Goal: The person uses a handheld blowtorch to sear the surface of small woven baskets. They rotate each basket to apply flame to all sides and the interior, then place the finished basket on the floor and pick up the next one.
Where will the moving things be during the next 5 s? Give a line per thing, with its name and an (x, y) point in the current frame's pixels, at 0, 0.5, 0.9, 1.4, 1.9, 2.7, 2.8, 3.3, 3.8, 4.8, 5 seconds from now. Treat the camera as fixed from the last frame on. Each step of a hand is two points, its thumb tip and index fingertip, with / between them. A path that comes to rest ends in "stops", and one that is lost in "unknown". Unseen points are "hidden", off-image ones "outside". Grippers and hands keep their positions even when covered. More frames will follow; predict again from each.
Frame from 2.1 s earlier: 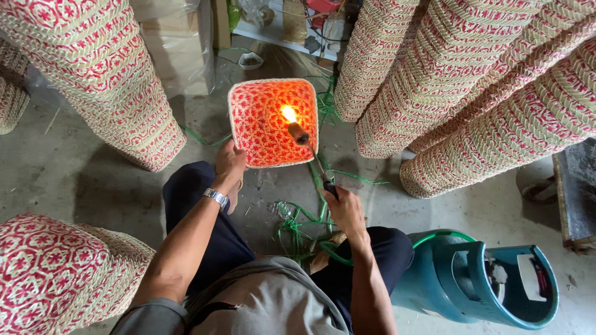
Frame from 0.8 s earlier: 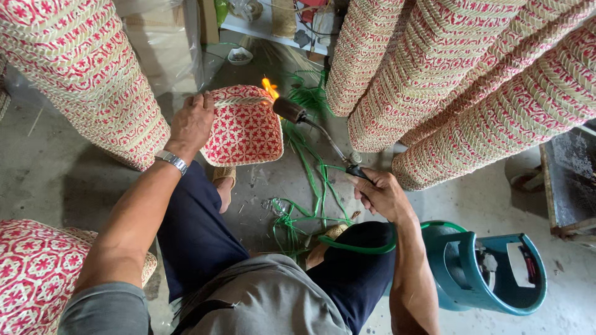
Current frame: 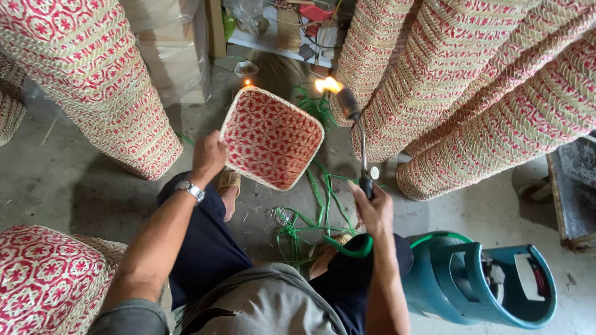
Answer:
red and cream woven basket: (272, 138) (296, 146) (300, 185) (289, 156) (280, 150) (277, 151) (274, 150) (265, 144) (268, 145) (258, 138) (254, 133)
handheld gas blowtorch: (361, 140) (359, 131) (356, 133) (321, 166) (298, 170) (312, 156) (306, 159) (325, 152) (330, 155) (343, 155) (340, 162)
left hand: (224, 141)/(221, 141) (267, 172)/(265, 172) (265, 165)/(267, 154) (256, 167)/(260, 166) (255, 170)/(256, 164) (254, 167)/(252, 159) (251, 165)/(249, 159) (237, 159)/(223, 135) (237, 159)/(224, 135) (228, 152)/(230, 149) (227, 151)/(228, 149)
right hand: (352, 187)/(358, 200) (339, 173)/(353, 176) (350, 178)/(366, 177) (341, 202)/(342, 202) (312, 202)/(317, 201) (324, 191)/(329, 188) (321, 193)/(325, 188) (344, 186)/(345, 186) (350, 191)/(348, 186) (362, 187)/(367, 199) (359, 193)/(363, 197)

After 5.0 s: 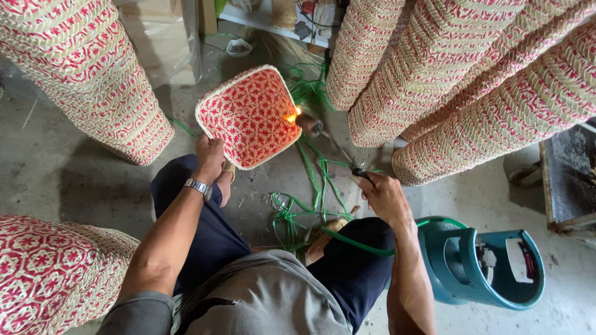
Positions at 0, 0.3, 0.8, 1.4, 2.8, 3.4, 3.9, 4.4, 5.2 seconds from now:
red and cream woven basket: (249, 116) (244, 108) (249, 101) (240, 94) (224, 87) (236, 79) (262, 91) (279, 106) (283, 111)
handheld gas blowtorch: (338, 148) (339, 146) (331, 145) (325, 153) (330, 148) (327, 141) (306, 149) (310, 134) (316, 134)
left hand: (221, 136)/(223, 134) (222, 135)/(224, 126) (240, 142)/(237, 131) (239, 138)/(235, 130) (213, 130)/(216, 125) (217, 122)/(214, 110) (237, 132)/(230, 118) (256, 139)/(245, 124) (257, 141)/(245, 121)
right hand: (356, 179)/(360, 183) (358, 177)/(361, 184) (347, 174)/(353, 177) (340, 186)/(346, 186) (350, 179)/(349, 187) (348, 177)/(350, 168) (318, 177)/(324, 174) (324, 173)/(327, 166) (327, 173)/(333, 165)

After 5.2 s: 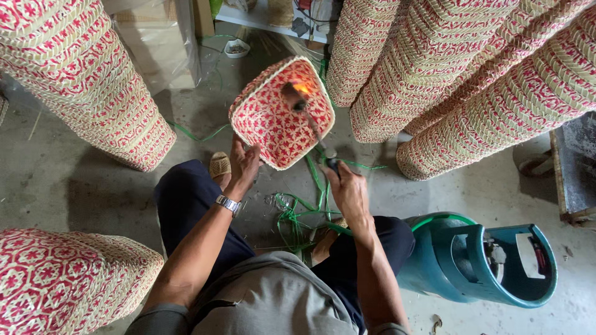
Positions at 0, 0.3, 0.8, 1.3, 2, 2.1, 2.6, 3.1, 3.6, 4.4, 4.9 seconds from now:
red and cream woven basket: (282, 112) (280, 111) (289, 116) (260, 103) (272, 125) (265, 122) (247, 92) (235, 95) (239, 92) (229, 112) (217, 109)
handheld gas blowtorch: (316, 133) (314, 139) (300, 151) (320, 159) (316, 138) (343, 140) (348, 154) (328, 159) (312, 160) (337, 134) (343, 129)
left hand: (258, 143)/(244, 123) (256, 141)/(245, 124) (259, 143)/(254, 133) (235, 134)/(229, 123) (239, 139)/(236, 136) (228, 130)/(223, 128) (211, 70)/(212, 58) (228, 70)/(232, 57) (233, 96)/(232, 78) (197, 103)/(198, 103) (167, 97)/(171, 98)
right hand: (329, 172)/(335, 164) (326, 174)/(332, 169) (323, 180)/(323, 174) (338, 189)/(343, 185) (334, 177)/(338, 173) (352, 180)/(352, 185) (365, 197)/(359, 212) (346, 196)/(346, 212) (335, 193)/(336, 208) (365, 164)/(366, 183) (372, 159)/(371, 173)

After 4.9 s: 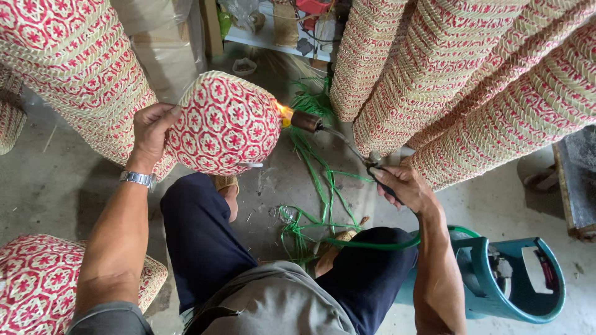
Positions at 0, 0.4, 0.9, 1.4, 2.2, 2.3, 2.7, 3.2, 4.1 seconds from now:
red and cream woven basket: (224, 123) (223, 119) (214, 113) (215, 107) (219, 100) (219, 100) (223, 99) (233, 116) (241, 120)
handheld gas blowtorch: (346, 142) (344, 143) (336, 147) (331, 152) (323, 155) (330, 149) (335, 147) (338, 138) (326, 148)
left hand: (178, 112)/(181, 113) (163, 114)/(171, 116) (159, 115)/(173, 109) (163, 117)/(181, 108) (170, 110)/(180, 110) (168, 107)/(178, 112) (166, 102)/(177, 105) (197, 110)/(198, 113) (211, 114)/(211, 129)
right hand: (375, 172)/(374, 186) (375, 177)/(375, 195) (367, 182)/(369, 200) (360, 188)/(359, 202) (353, 189)/(354, 204) (356, 185)/(358, 202) (362, 183)/(362, 201) (365, 168)/(367, 184) (358, 176)/(361, 193)

